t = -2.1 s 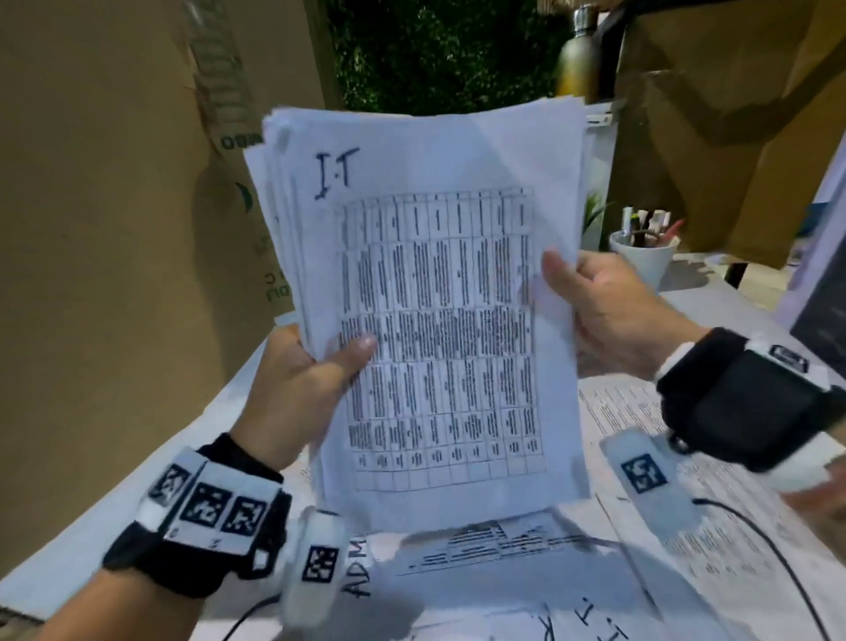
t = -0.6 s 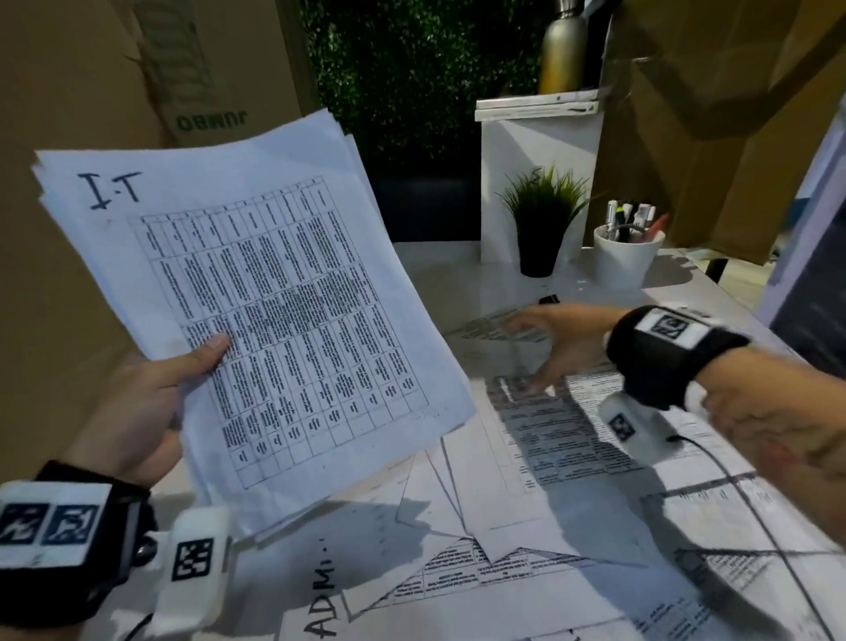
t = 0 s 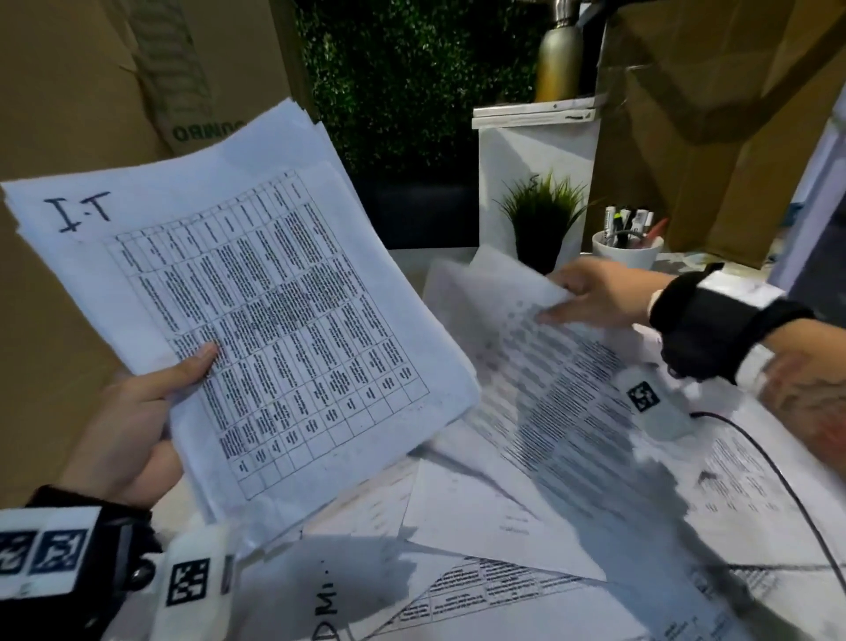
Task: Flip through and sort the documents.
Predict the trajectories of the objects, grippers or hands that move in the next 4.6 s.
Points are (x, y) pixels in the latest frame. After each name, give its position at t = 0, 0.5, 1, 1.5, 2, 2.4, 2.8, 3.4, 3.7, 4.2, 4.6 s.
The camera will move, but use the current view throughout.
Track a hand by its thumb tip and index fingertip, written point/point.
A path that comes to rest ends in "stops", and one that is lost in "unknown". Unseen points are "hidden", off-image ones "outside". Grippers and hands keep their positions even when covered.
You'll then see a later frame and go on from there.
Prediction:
stack of papers marked I.T: (264, 330) (403, 312) (435, 368) (435, 325) (406, 382) (328, 356) (320, 356) (289, 336) (289, 340) (289, 349) (300, 348)
sheet with dense printed table: (555, 390) (584, 287) hidden hidden hidden hidden hidden hidden hidden hidden hidden
sheet with faint printed list: (482, 509) (482, 509) (482, 509) (482, 509) (482, 509) (552, 462) (549, 462) (523, 387) (513, 381) (517, 374) (522, 353)
left hand: (198, 368)/(235, 345) (333, 336)/(347, 309) (356, 367)/(325, 302) (330, 299)/(314, 272) (345, 363)/(335, 335) (276, 367)/(282, 334) (258, 362)/(279, 340) (234, 345)/(254, 343) (239, 346)/(255, 342) (233, 356)/(247, 328) (237, 361)/(255, 335)
right hand: (534, 321)/(540, 319) (568, 223)/(528, 246) (518, 364)/(504, 307) (539, 302)/(531, 241) (550, 269)/(502, 299) (588, 414)/(620, 357) (592, 411)/(596, 382) (579, 357)/(608, 357) (568, 383)/(595, 359) (562, 394)/(583, 367) (570, 343)/(578, 334)

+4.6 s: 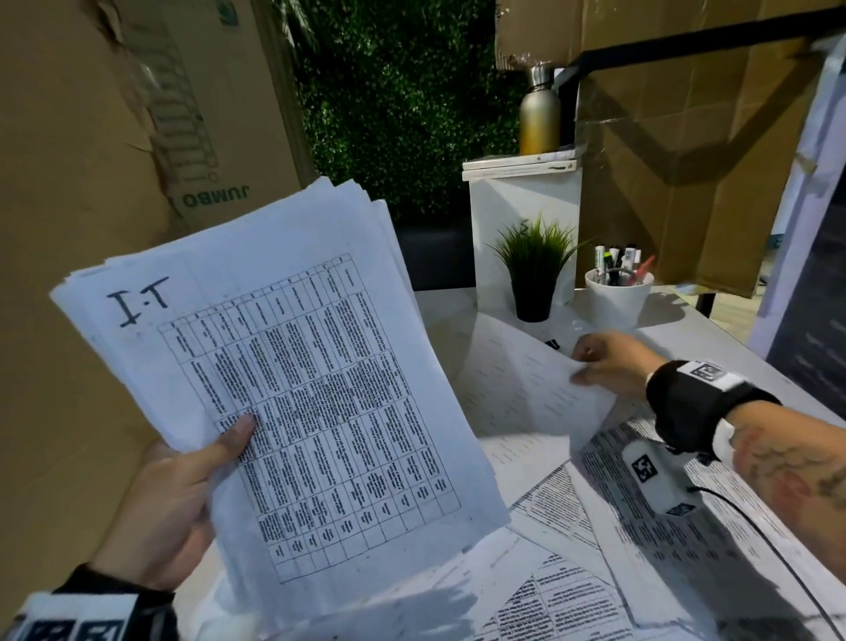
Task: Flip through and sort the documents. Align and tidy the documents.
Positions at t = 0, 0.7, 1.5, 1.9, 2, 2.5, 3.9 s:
stack of papers marked I.T: (307, 407) (404, 419) (358, 423) (350, 428) (353, 428) (358, 427) (378, 420)
sheet with dense paragraphs: (572, 390) (572, 390) (542, 409) (544, 414) (547, 414) (549, 421) hidden
left hand: (245, 423)/(264, 397) (331, 418)/(346, 388) (289, 458)/(298, 402) (285, 431)/(291, 416) (287, 431)/(293, 412) (292, 428)/(301, 407) (300, 433)/(284, 394)
right hand: (572, 385)/(580, 376) (511, 276)/(502, 304) (594, 415)/(619, 395) (615, 420)/(631, 404) (617, 415)/(632, 401) (616, 413)/(625, 396) (447, 378)/(445, 371)

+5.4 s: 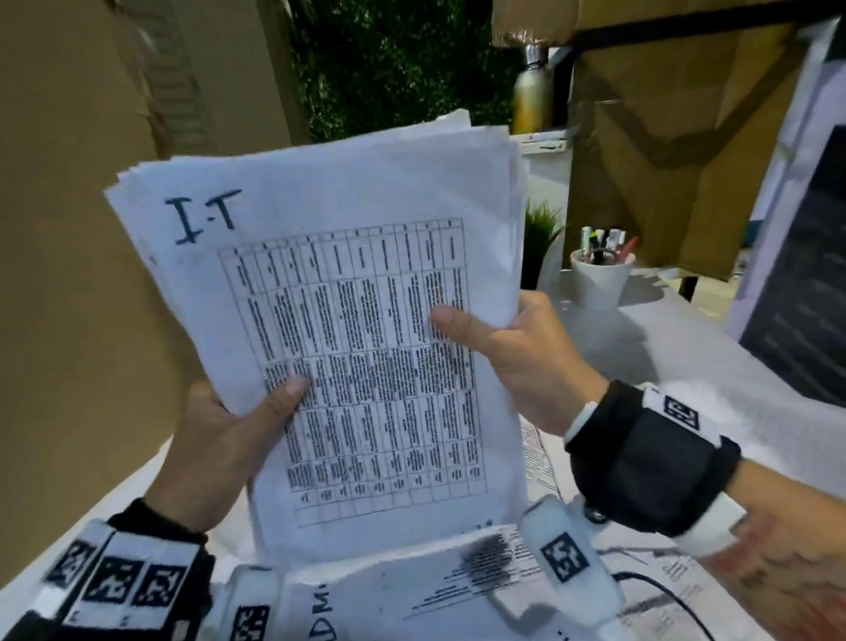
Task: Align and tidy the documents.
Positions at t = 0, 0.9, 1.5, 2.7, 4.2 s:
stack of papers marked I.T: (364, 357) (237, 324) (331, 352) (288, 340) (245, 369)
sheet with printed text columns: hidden (617, 416) (574, 468) (542, 394) hidden
sheet with small printed text: (525, 447) (525, 447) (538, 523) (445, 248) hidden
sheet with sparse faint print: (403, 588) (403, 588) (403, 588) (403, 588) (399, 546)
left hand: (306, 381)/(307, 399) (172, 353)/(193, 345) (266, 364)/(273, 344) (228, 361)/(255, 343) (185, 381)/(187, 357)
right hand: (445, 310)/(431, 299) (639, 353)/(651, 347) (555, 407)/(555, 390) (535, 346)/(529, 306) (451, 461)/(472, 423)

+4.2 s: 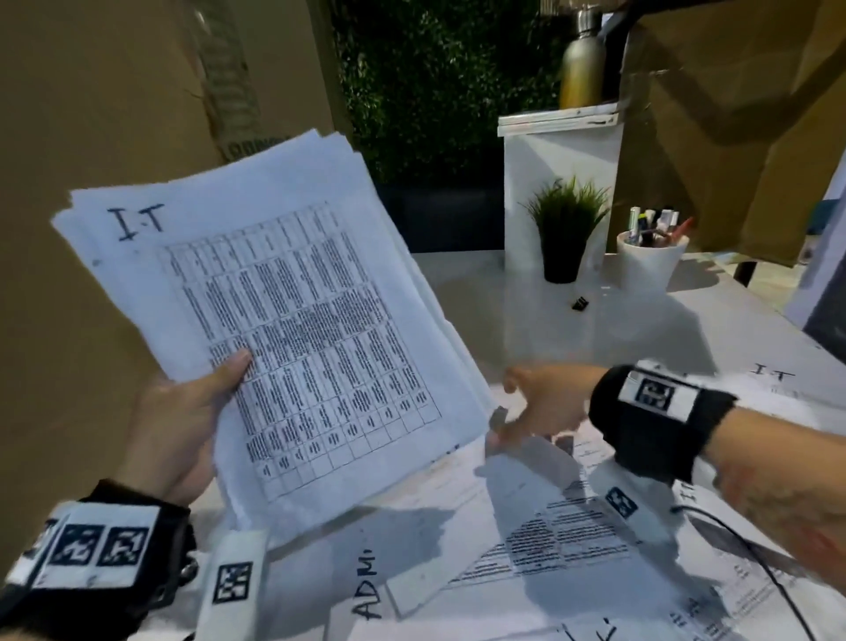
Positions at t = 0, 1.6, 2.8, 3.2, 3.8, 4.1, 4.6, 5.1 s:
stack of papers marked I.T: (297, 341) (273, 324) (257, 246) (277, 265) (355, 305) (363, 327) (351, 301) (356, 324)
sheet with sparse faint print: (443, 515) (489, 445) hidden hidden hidden hidden hidden hidden
table sheet marked ADMIN: (529, 555) (529, 555) (497, 504) (521, 446) hidden hidden hidden (264, 114)
left hand: (245, 350)/(245, 328) (190, 343)/(214, 347) (205, 281)/(245, 283) (211, 277)/(209, 263) (296, 319)/(330, 303) (297, 335)/(315, 323) (297, 323)/(291, 302) (294, 358)/(292, 391)
right hand: (494, 438)/(513, 402) (511, 393)/(520, 381) (511, 443)/(501, 389) (506, 379)/(521, 368) (501, 323)/(468, 333) (496, 338)/(478, 332) (467, 306)/(456, 282) (440, 289)/(431, 273)

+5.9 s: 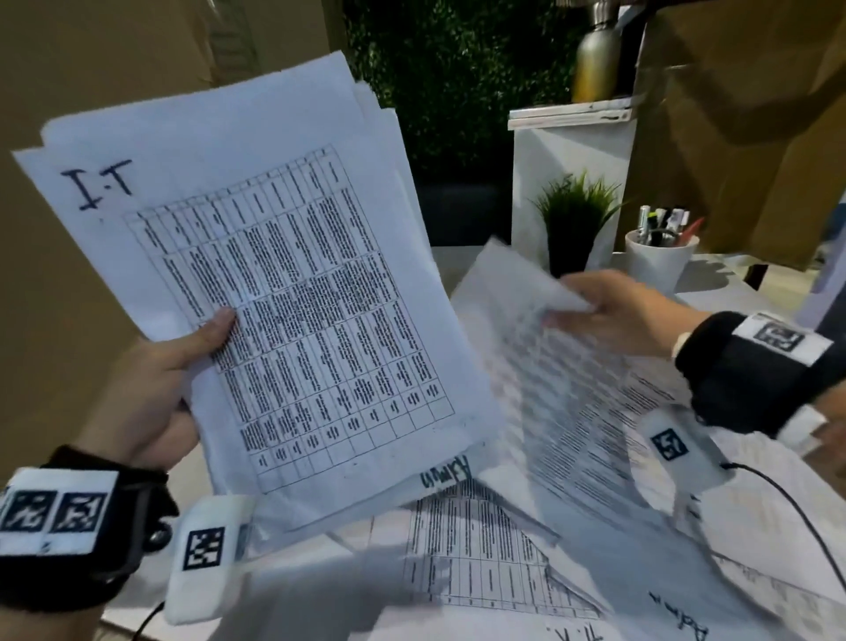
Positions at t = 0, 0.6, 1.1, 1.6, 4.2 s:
stack of papers marked I.T: (291, 311) (390, 308) (419, 344) (402, 347) hidden
sheet with rows of table text: (562, 397) (537, 195) hidden hidden hidden
left hand: (224, 327)/(254, 300) (313, 311)/(344, 314) (344, 326)/(331, 286) (324, 337)/(332, 283) unknown
right hand: (537, 320)/(533, 316) (499, 257)/(481, 254) (489, 305)/(471, 254) (421, 242)/(428, 90) unknown

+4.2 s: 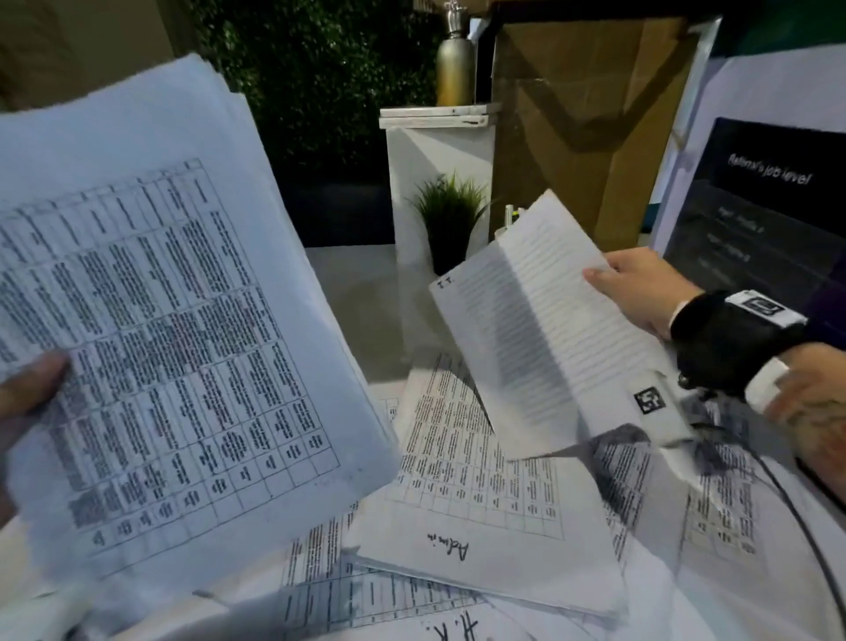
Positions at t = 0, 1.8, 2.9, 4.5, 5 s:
stack of papers marked I.T: hidden (275, 346) (262, 394) (270, 398) (204, 302)
text sheet marked I.T: hidden (472, 237) (273, 124) hidden hidden
table sheet marked Admin: (476, 476) (538, 229) hidden hidden hidden

